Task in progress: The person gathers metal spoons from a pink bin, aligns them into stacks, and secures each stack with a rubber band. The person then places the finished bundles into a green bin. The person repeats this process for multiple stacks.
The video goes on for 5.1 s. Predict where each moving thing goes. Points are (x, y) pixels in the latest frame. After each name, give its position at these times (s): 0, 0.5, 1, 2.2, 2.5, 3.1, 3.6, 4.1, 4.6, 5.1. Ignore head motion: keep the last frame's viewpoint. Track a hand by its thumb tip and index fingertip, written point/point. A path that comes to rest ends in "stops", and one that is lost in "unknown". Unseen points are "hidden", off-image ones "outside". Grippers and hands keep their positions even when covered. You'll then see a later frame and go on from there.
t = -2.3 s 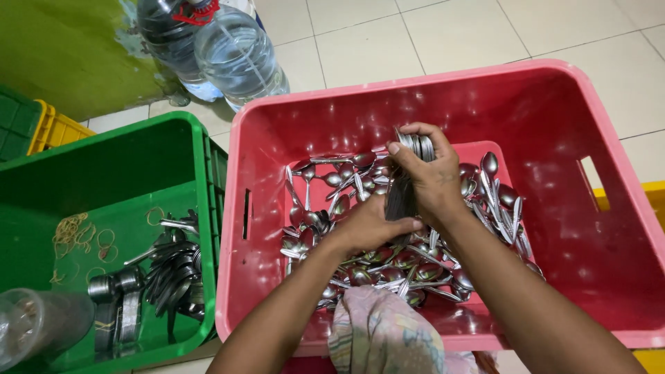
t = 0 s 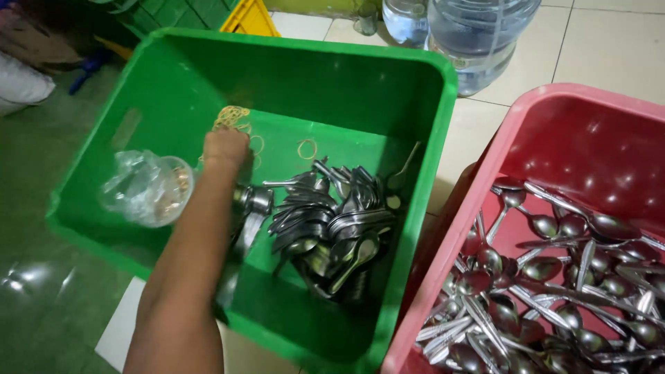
left hand: (237, 142)/(234, 146) (248, 146)/(245, 148) (277, 104)/(264, 111) outside outside outside outside outside outside outside

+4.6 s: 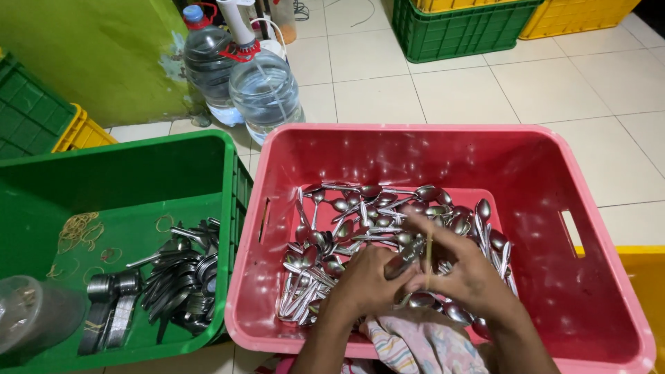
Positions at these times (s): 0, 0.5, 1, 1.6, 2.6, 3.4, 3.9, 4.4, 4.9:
stack of metal spoons: (403, 264) (405, 287) (434, 269) (429, 286) (398, 241) (332, 216) (365, 262) (347, 223) (377, 233)
yellow rubber band: (428, 258) (402, 261) (460, 236) (429, 287) (462, 212) (334, 234) (394, 221) (344, 235) (423, 226)
left hand: (418, 275)/(396, 286) (419, 302)/(421, 289) (433, 306)/(426, 294) (410, 321)/(416, 302) (383, 270)/(385, 246) (354, 251)/(347, 238) (359, 285)/(363, 270) (360, 268)/(357, 256) (372, 254)/(368, 246)
right hand: (408, 289)/(409, 214) (397, 256)/(420, 264) (460, 216)/(466, 240) (432, 307)/(428, 277) (437, 232)/(448, 173) (441, 257)/(445, 292) (384, 244)/(387, 202) (428, 262)/(421, 275) (426, 213)/(417, 187)

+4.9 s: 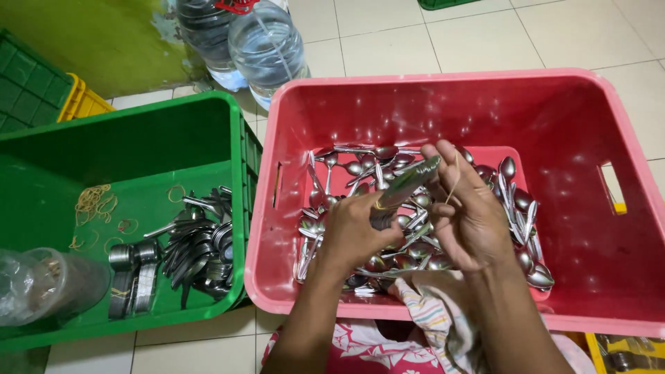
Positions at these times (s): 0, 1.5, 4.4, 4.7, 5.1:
stack of metal spoons: (397, 195) (250, 211) (138, 269) (135, 261) (139, 253)
yellow rubber band: (449, 185) (245, 219) hidden (123, 272) (123, 272)
left hand: (392, 217)/(387, 209) (267, 198)/(292, 196) (146, 272)/(132, 280) (154, 240)/(139, 254) (273, 170)/(272, 149)
right hand: (452, 170)/(441, 143) (405, 311)/(384, 266) (410, 298)/(409, 282) (397, 298)/(390, 274) (351, 196)/(350, 186)

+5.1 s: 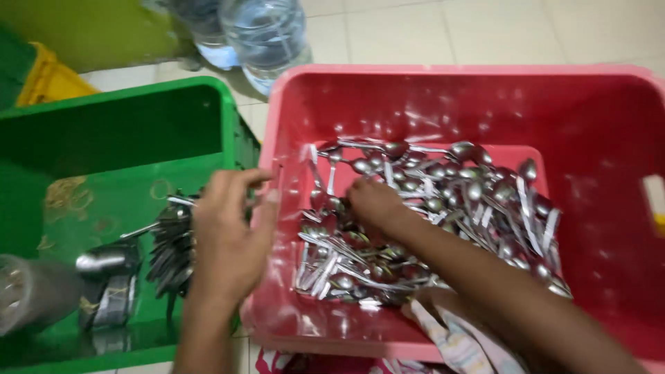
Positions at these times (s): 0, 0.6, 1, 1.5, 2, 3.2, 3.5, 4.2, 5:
bunch of metal spoons: hidden hidden (505, 193) (507, 181) (483, 187) (483, 186) (514, 163) (475, 192) (478, 186)
left hand: (271, 200)/(270, 174) (385, 196)/(370, 184) (363, 203)/(350, 200) (373, 202)/(362, 201) (475, 183)/(477, 214) (395, 202)/(377, 201) (391, 202)/(374, 203) (386, 211)/(373, 200) (425, 227)/(429, 214)
right hand: (357, 210)/(355, 198) (482, 202)/(476, 187) (493, 192)/(499, 180) (520, 158)/(506, 143) (484, 159)/(469, 130) (478, 176)/(480, 170) (537, 130)/(543, 116) (468, 186)/(486, 174) (472, 168)/(462, 161)

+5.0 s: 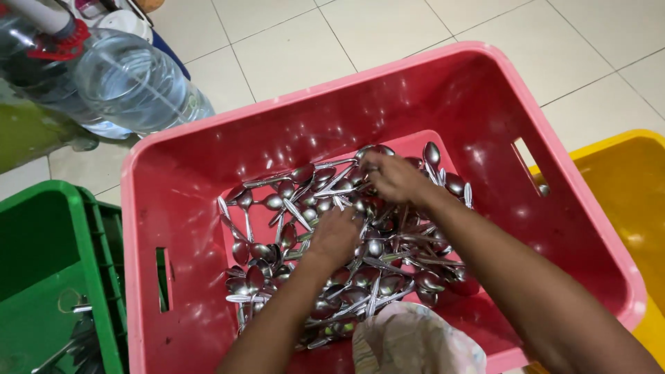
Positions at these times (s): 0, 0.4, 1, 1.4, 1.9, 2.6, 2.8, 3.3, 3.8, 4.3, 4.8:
bunch of metal spoons: (382, 192) (389, 166) (405, 152) (400, 161) (380, 170) (368, 207) (366, 204) (381, 201) (372, 211) (372, 206) (364, 219)
left hand: (356, 240)/(356, 226) (307, 233)/(308, 229) (323, 233)/(324, 221) (320, 214)/(322, 206) (304, 211)/(305, 199) (325, 199)/(323, 186) (302, 205)/(307, 193) (275, 247)/(275, 245) (302, 202)/(296, 196) (297, 194)/(289, 192) (297, 189)/(302, 184)
right hand: (370, 177)/(361, 171) (358, 140)/(355, 135) (401, 120)/(402, 93) (358, 158)/(366, 130) (372, 144)/(365, 126) (337, 205)/(339, 186) (353, 181)/(341, 171) (352, 192)/(342, 184) (338, 220)/(336, 190) (348, 187)/(337, 168) (339, 202)/(331, 191)

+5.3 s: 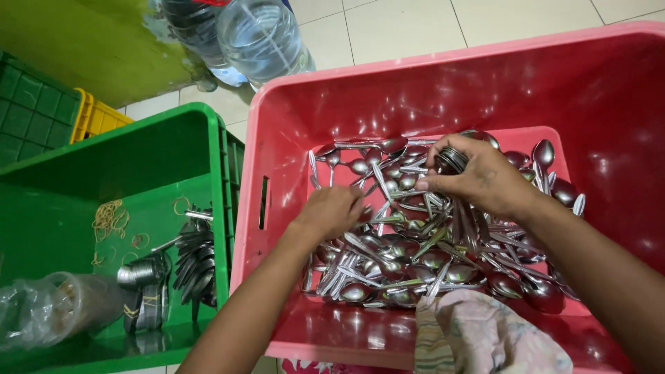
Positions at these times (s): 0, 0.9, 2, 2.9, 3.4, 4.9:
bunch of metal spoons: (460, 195) (461, 192) (461, 181) (448, 205) (454, 201) (447, 200)
left hand: (363, 205)/(354, 208) (321, 203)/(326, 196) (342, 216)/(338, 197) (366, 196)/(367, 192) (365, 195)/(360, 202) (394, 176)/(395, 170)
right hand: (424, 192)/(428, 169) (458, 152)/(446, 135) (448, 151)/(446, 132) (431, 192)/(421, 175) (424, 192)/(419, 177) (428, 180)/(427, 162)

